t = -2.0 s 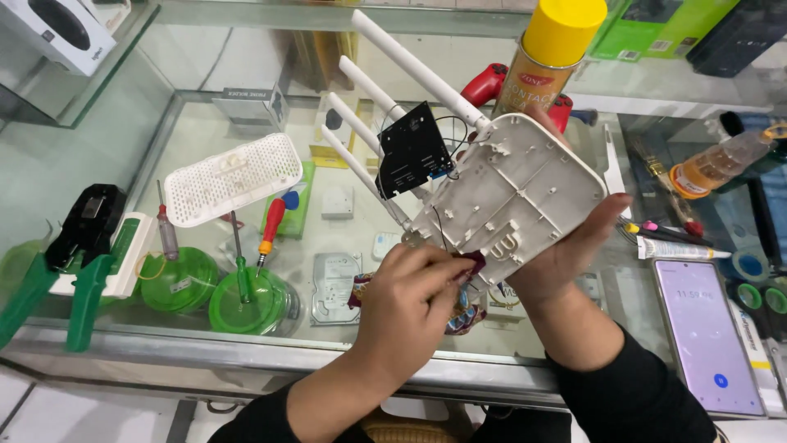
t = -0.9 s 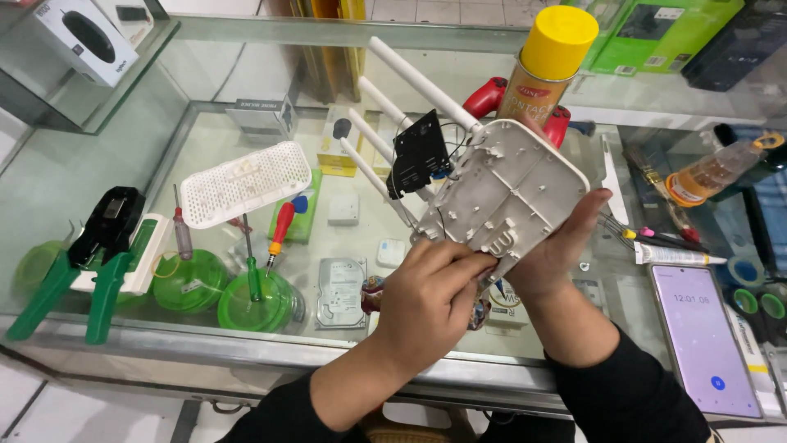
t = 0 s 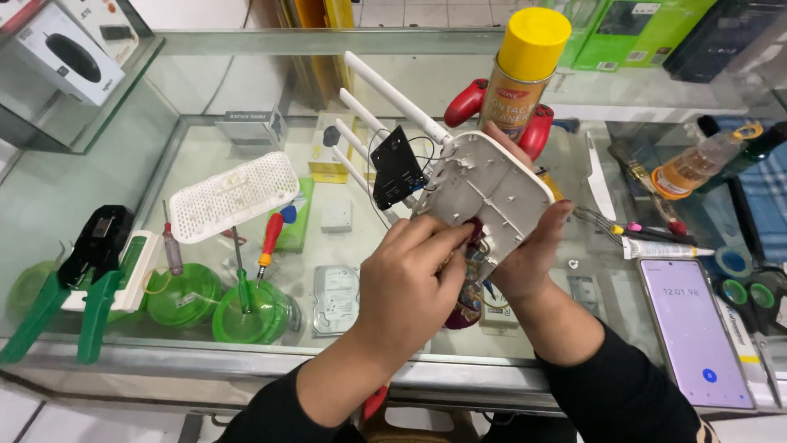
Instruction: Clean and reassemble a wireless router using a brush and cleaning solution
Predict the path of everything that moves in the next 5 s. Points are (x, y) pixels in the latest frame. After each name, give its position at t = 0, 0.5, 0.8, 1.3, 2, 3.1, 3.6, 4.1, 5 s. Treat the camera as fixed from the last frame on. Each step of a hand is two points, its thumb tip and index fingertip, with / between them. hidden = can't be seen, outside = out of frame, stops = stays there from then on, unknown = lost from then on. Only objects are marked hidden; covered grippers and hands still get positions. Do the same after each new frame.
white router base with antennas and wired circuit board: (484, 203) (477, 206) (482, 206) (475, 209) (472, 207) (501, 194) (495, 196) (484, 199) (488, 199)
maroon patterned cloth: (470, 281) (480, 278) (463, 304) (465, 310) (463, 312) (469, 229) (476, 250) (478, 272) (460, 284)
left hand: (459, 246)/(474, 224) (476, 239)/(487, 216) (477, 243)/(488, 227) (482, 270)/(493, 260) (486, 262)/(501, 243) (454, 233)/(465, 212) (478, 249)/(493, 240) (480, 267)/(493, 253) (452, 270)/(468, 259)
right hand: (569, 204)/(491, 128) (560, 210)/(487, 135) (572, 208)/(489, 136) (571, 196)/(488, 141) (587, 184)/(485, 158) (599, 184)/(503, 131) (592, 192)/(511, 123) (567, 213)/(510, 122) (589, 206)/(511, 119)

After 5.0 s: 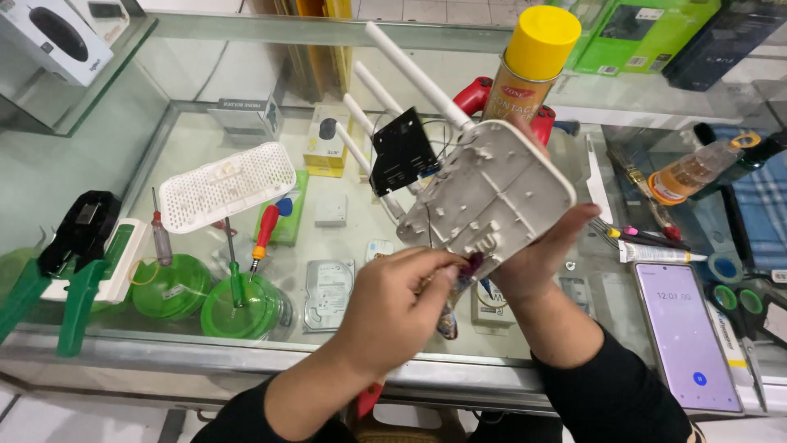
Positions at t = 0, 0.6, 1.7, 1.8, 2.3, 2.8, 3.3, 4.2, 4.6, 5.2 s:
white router base with antennas and wired circuit board: (488, 199) (499, 179) (503, 183) (507, 184) (512, 186) (510, 186) (499, 191) (510, 190) (519, 185) (520, 185)
maroon patterned cloth: (457, 285) (409, 245) (427, 249) (433, 248) (442, 255) (437, 256) (456, 265) (444, 293) (465, 291) (365, 242)
left hand: (450, 271)/(467, 260) (472, 263)/(494, 254) (416, 258)/(419, 252) (427, 263)/(434, 255) (454, 282)/(473, 276) (448, 281)/(471, 278) (451, 276)/(472, 277) (443, 275)/(449, 274) (460, 287)/(462, 281) (339, 233)/(354, 210)
right hand: (594, 209)/(513, 118) (604, 174)/(525, 105) (615, 158)/(528, 94) (614, 159)/(532, 93) (614, 164)/(542, 97) (613, 161)/(535, 93) (596, 164)/(516, 114) (618, 187)/(553, 116) (632, 193)/(569, 111) (642, 178)/(574, 103)

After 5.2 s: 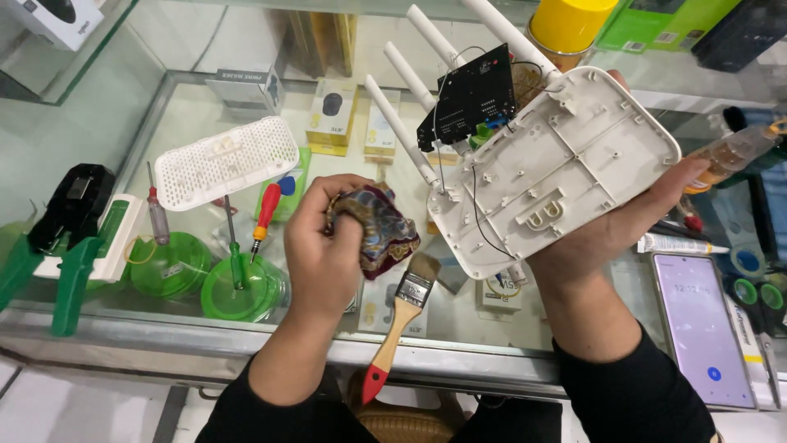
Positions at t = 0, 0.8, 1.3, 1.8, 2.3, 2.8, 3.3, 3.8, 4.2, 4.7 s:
white router base with antennas and wired circuit board: (553, 172) (549, 176) (386, 201) (370, 254) (364, 252) (327, 244) stops
maroon patterned cloth: (376, 229) (391, 265) (340, 277) (320, 308) (320, 308) (320, 308) (249, 316) (123, 411) (243, 327) (232, 326)
paintbrush with red-tipped wooden handle: (402, 320) (402, 320) (402, 320) (402, 320) (402, 320) (396, 352) (425, 335) stops
left hand: (349, 218)/(366, 194) (366, 233)/(357, 264) (295, 217)/(290, 202) (299, 262)/(303, 276) (303, 251)/(295, 240) (288, 253)/(282, 242) (200, 295)/(215, 282) (58, 355)/(100, 323) (252, 273)/(245, 239) (233, 266)/(235, 249)
right hand: (697, 170)/(620, 81) (691, 168)/(620, 72) (495, 188)/(475, 122) (442, 219)/(440, 202) (397, 309)/(376, 296) (378, 373)/(382, 363) (358, 268)/(307, 253) (330, 268)/(329, 264) (347, 270)/(347, 253) (332, 286)/(320, 255)

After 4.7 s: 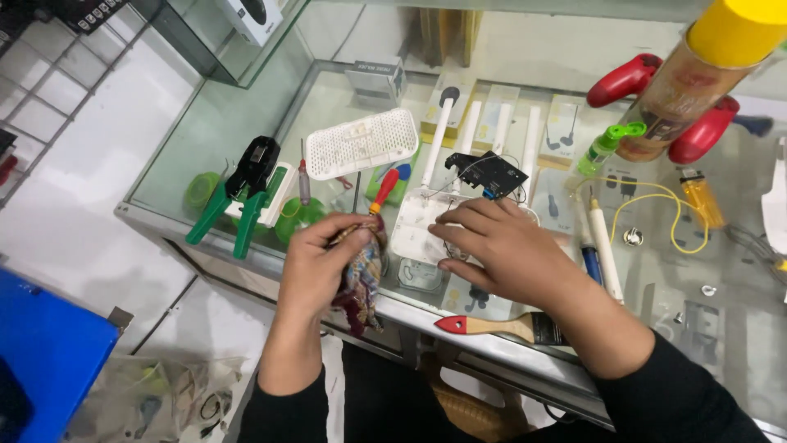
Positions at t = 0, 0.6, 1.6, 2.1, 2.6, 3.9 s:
maroon patterned cloth: (362, 277) (428, 279) (459, 271) (486, 247) (455, 259) (494, 235)
left hand: (370, 232)/(373, 218) (414, 213)/(404, 166) (475, 216)/(484, 207) (486, 242)/(472, 193) (446, 216)/(461, 210) (486, 231)/(490, 223)
right hand: (441, 263)/(436, 236) (469, 236)/(459, 204) (471, 226)/(463, 221) (501, 198)/(486, 201) (482, 224)/(477, 204) (509, 208)/(496, 209)

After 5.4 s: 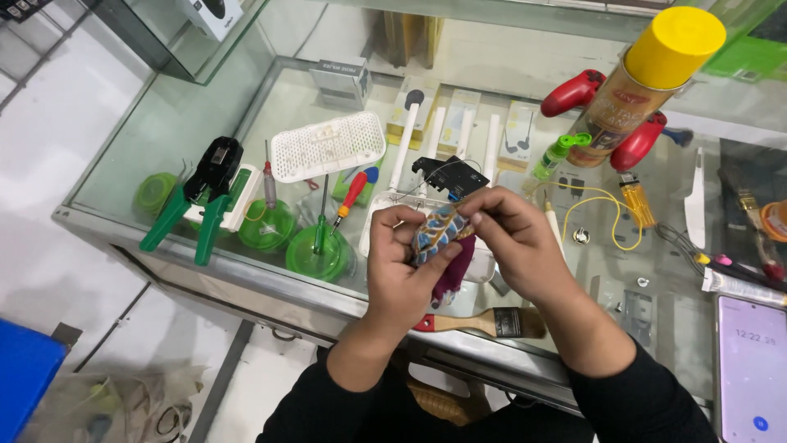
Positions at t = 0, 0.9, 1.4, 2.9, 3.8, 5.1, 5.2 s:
maroon patterned cloth: (445, 249) (432, 257) (351, 271) hidden (395, 221) (324, 219) (325, 219)
left hand: (460, 248)/(424, 221) (427, 236)/(423, 222) (311, 250)/(314, 234) (382, 211)/(385, 213) (391, 224)/(391, 219) (396, 222)/(393, 231) (400, 214)/(400, 219)
right hand: (474, 214)/(466, 210) (451, 234)/(448, 226) (455, 238)/(441, 233) (415, 278)/(407, 255) (412, 279)/(407, 254) stops

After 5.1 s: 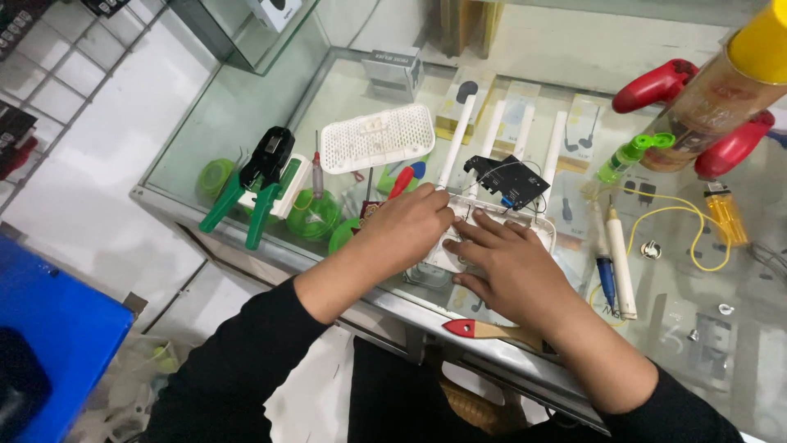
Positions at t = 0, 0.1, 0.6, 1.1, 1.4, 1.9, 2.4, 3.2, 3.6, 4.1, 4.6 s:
maroon patterned cloth: (370, 209) (371, 209) (373, 224) (376, 242) (449, 215) hidden hidden hidden hidden hidden (485, 227)
left hand: (442, 217)/(439, 225) (448, 208)/(447, 214) (437, 222)/(437, 230) (377, 201)/(377, 188) (447, 219)/(456, 210) (460, 211)/(458, 218) (460, 204)/(465, 204) (474, 230)/(475, 234) (469, 230)/(472, 235) (485, 238)/(486, 242) (482, 224)/(484, 217)
right hand: (452, 278)/(448, 251) (452, 277)/(450, 253) (454, 278)/(452, 251) (467, 263)/(471, 217) (497, 255)/(500, 236) (485, 265)/(505, 231) (493, 268)/(501, 234) stops

